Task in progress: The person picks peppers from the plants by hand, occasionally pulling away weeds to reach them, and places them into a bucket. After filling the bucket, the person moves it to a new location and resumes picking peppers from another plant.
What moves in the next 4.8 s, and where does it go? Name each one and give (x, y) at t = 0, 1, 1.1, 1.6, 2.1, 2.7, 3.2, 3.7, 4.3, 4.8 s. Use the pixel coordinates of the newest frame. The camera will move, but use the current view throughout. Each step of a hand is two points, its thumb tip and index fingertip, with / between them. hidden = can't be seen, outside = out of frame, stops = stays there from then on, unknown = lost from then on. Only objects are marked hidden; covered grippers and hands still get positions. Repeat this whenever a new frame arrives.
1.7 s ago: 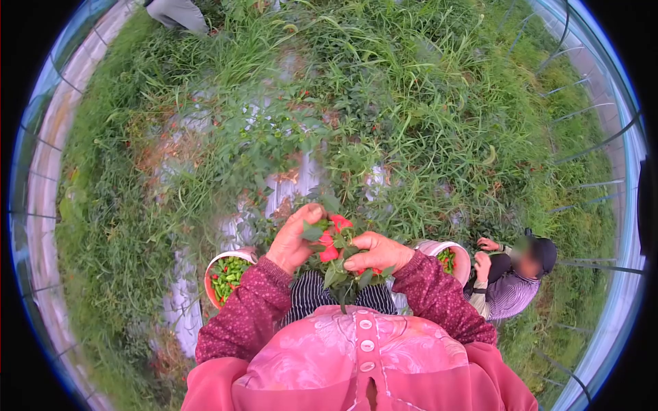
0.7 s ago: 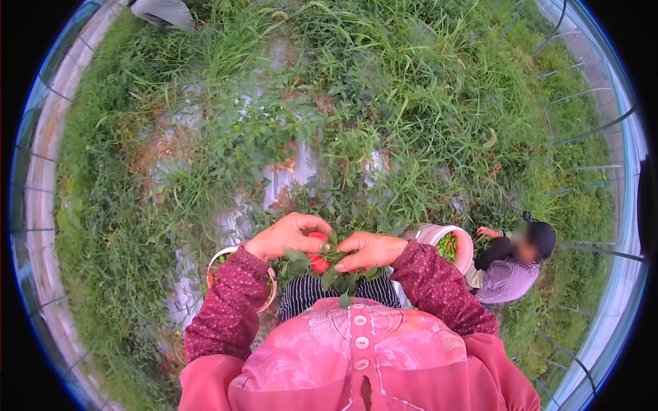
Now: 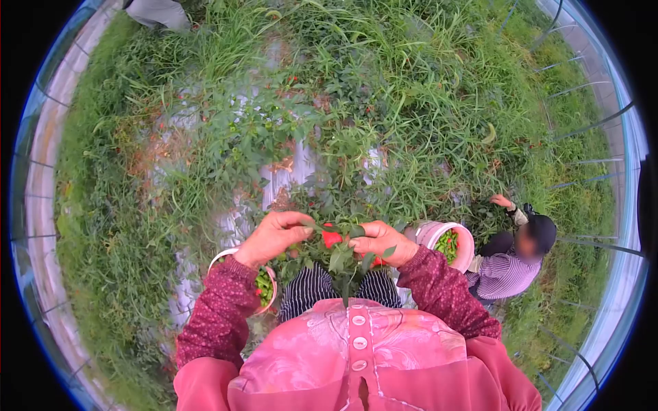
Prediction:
handful of red peppers: (330, 236) (276, 193) (282, 195) (288, 204) (288, 220) (304, 241) (312, 246) (292, 265) (225, 280) hidden
red pepper: (376, 261) (334, 231) (325, 225) (323, 227) (322, 229) (313, 222) (316, 235) (291, 246) hidden hidden
leafy pepper plant: (344, 257) (320, 244) (321, 246) (332, 248) (333, 251) (309, 235) stops
left hand: (305, 231)/(311, 225) (288, 196)/(285, 196) (294, 198)/(291, 199) (300, 206)/(291, 201) (294, 221)/(287, 214) (306, 245)/(302, 236) (319, 252)/(319, 246) (295, 268)/(292, 265) (228, 291)/(225, 288) (281, 237)/(280, 235)
right hand: (348, 243)/(338, 241) (326, 243)/(326, 230) (316, 234)/(315, 218) (312, 220)/(317, 218) (305, 204)/(301, 203) (305, 228)/(307, 222) (313, 235)/(314, 230) (279, 241)/(277, 238) (261, 260)/(260, 260) (314, 253)/(312, 253)

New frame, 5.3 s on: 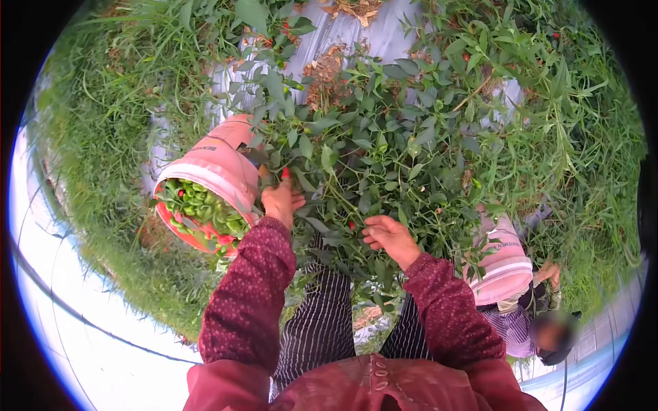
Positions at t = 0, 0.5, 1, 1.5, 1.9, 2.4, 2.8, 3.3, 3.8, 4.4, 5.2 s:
leafy pepper plant: (355, 180) (346, 184) (341, 187) (335, 192) (336, 187) (337, 190) (337, 191) (340, 192) (347, 185) (347, 184) (343, 179)
left hand: (288, 178)/(290, 182) (275, 176)/(275, 174) (286, 194)/(288, 185) (292, 244)/(288, 243) (301, 220)/(299, 215) (287, 237)/(287, 226) (296, 239)/(289, 224) (303, 260)/(305, 244) (301, 230)/(300, 228) (312, 232)/(306, 225) (307, 205)/(298, 200)
right hand: (372, 230)/(366, 222) (367, 215)/(364, 206) (363, 223)/(364, 205) (365, 223)/(364, 207) (363, 221)/(363, 206) (362, 216)/(361, 204) (361, 215)/(360, 203) (362, 221)/(361, 205) (367, 206)/(361, 203) (364, 203)/(358, 202) (371, 210)/(373, 200)

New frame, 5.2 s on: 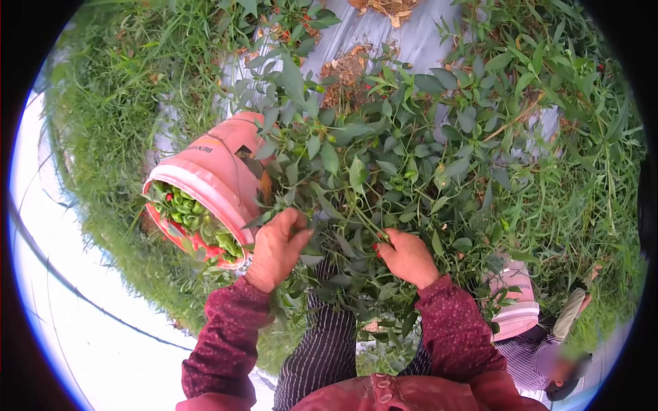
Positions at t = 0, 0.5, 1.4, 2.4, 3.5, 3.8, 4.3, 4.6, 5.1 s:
leafy pepper plant: (355, 200) (355, 198) (361, 185) (382, 236) (356, 246) (349, 254) (349, 254) (346, 248) (338, 248)
handful of green peppers: hidden hidden (396, 128) (373, 201) (343, 228) (351, 265) (325, 308) (310, 330) (297, 349)
left hand: (308, 234)/(298, 226) (305, 144)/(301, 148) (334, 267)/(330, 257) (346, 267)/(365, 244) (223, 259)/(220, 238) (319, 282)/(341, 245) (314, 331)/(332, 313) (310, 319)/(325, 302) (296, 346)/(301, 335)
right hand: (382, 245)/(386, 231) (381, 247)/(387, 232) (366, 236)/(369, 207) (362, 238)/(348, 229) (342, 264)/(337, 241) (352, 264)/(333, 243) (346, 266)/(334, 251) (346, 267)/(335, 251) (341, 272)/(329, 256)

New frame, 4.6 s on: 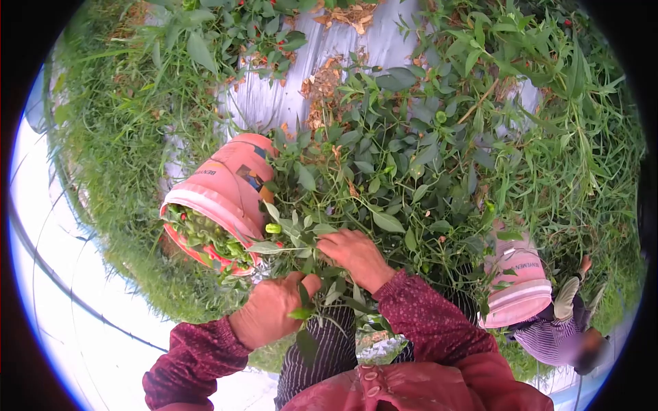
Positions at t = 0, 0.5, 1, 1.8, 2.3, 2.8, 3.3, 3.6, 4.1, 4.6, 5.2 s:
leafy pepper plant: (329, 241) (328, 243) (329, 244) (329, 247) (332, 240) (352, 224) (348, 224) (342, 218) (342, 206) (335, 204) (359, 200)
handful of green peppers: (300, 312) (290, 330) (249, 258) (305, 259) hidden hidden hidden hidden hidden hidden hidden
left hand: (300, 303)/(311, 287) (289, 327)/(292, 317) (273, 272)/(271, 264) (311, 267)/(310, 255) (303, 218)/(298, 209) (334, 138)/(316, 142) (323, 190)/(326, 172) (323, 190)/(324, 179) (328, 198)/(327, 190) (312, 178)/(304, 166) (349, 155)/(343, 148)
right hand: (334, 259)/(323, 246) (333, 264)/(320, 252) (328, 264)/(315, 246) (327, 271)/(319, 257) (325, 276)/(324, 270) (323, 276)/(324, 271) (322, 276)/(322, 271) (352, 218)/(348, 202) (339, 153)/(346, 150) (319, 161)/(320, 156) (357, 164)/(351, 158)

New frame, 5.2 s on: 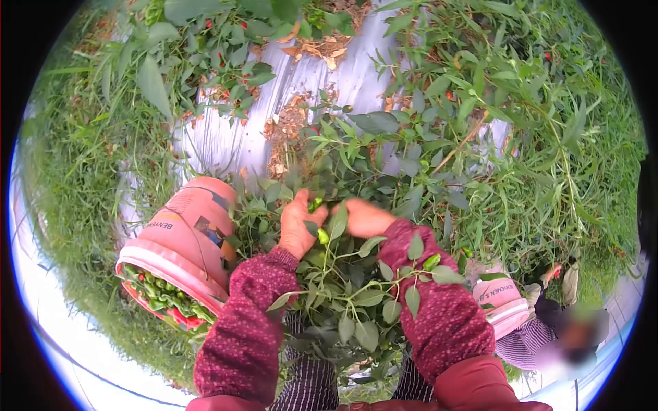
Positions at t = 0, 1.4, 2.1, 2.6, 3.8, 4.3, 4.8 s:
leafy pepper plant: (334, 257) (371, 243) (405, 252) (402, 249) (400, 249) (382, 252) (375, 255)
green pepper: (315, 204) hidden (406, 179) (408, 135) hidden hidden hidden
cluster of red peppers: hidden (420, 150) (434, 164) (420, 184) (422, 166) (408, 172) (392, 190)
left hand: (320, 209)/(313, 200) (319, 235)/(321, 219) (417, 180)/(419, 153) (421, 145)/(416, 123) (427, 169)/(428, 157) (413, 173)/(414, 153) (403, 190)/(399, 179)
right hand: (330, 218)/(322, 211) (444, 134)/(432, 127) (458, 151)/(443, 140) (441, 151)/(423, 146) (440, 145)/(424, 140) (414, 151)/(405, 147) (421, 152)/(411, 145)

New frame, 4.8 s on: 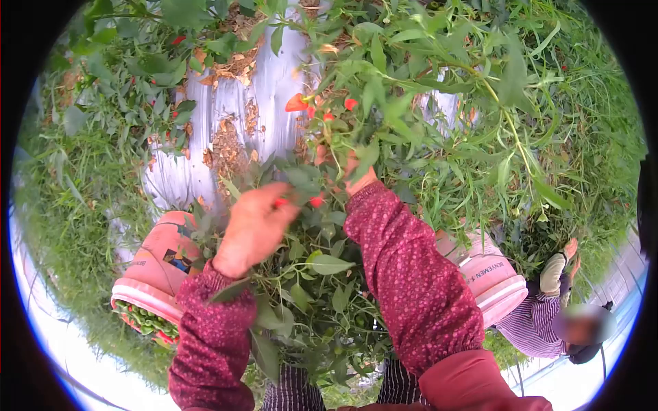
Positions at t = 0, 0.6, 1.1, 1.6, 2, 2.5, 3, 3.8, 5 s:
leafy pepper plant: (314, 262) (319, 260) (314, 260) (324, 258) (307, 271) (289, 264) (310, 236) (325, 235) (273, 237)
cluster of red peppers: (282, 202) (313, 184) (317, 232) (320, 145) (253, 224) hidden hidden hidden hidden
left hand: (292, 200)/(292, 188) (332, 198)/(320, 168) (323, 231)/(318, 217) (328, 154)/(320, 131) (263, 230)/(258, 216) (141, 335)/(129, 326) (307, 215)/(325, 196) (317, 190)/(321, 183) (295, 274)/(299, 254)
right hand: (343, 145)/(332, 140) (345, 139)/(330, 137) (341, 139)/(338, 138) (345, 148)/(334, 143) (355, 142)/(332, 145) (339, 178)/(331, 169) (254, 233)/(259, 208) (309, 242)/(307, 229) (295, 177)/(286, 178)

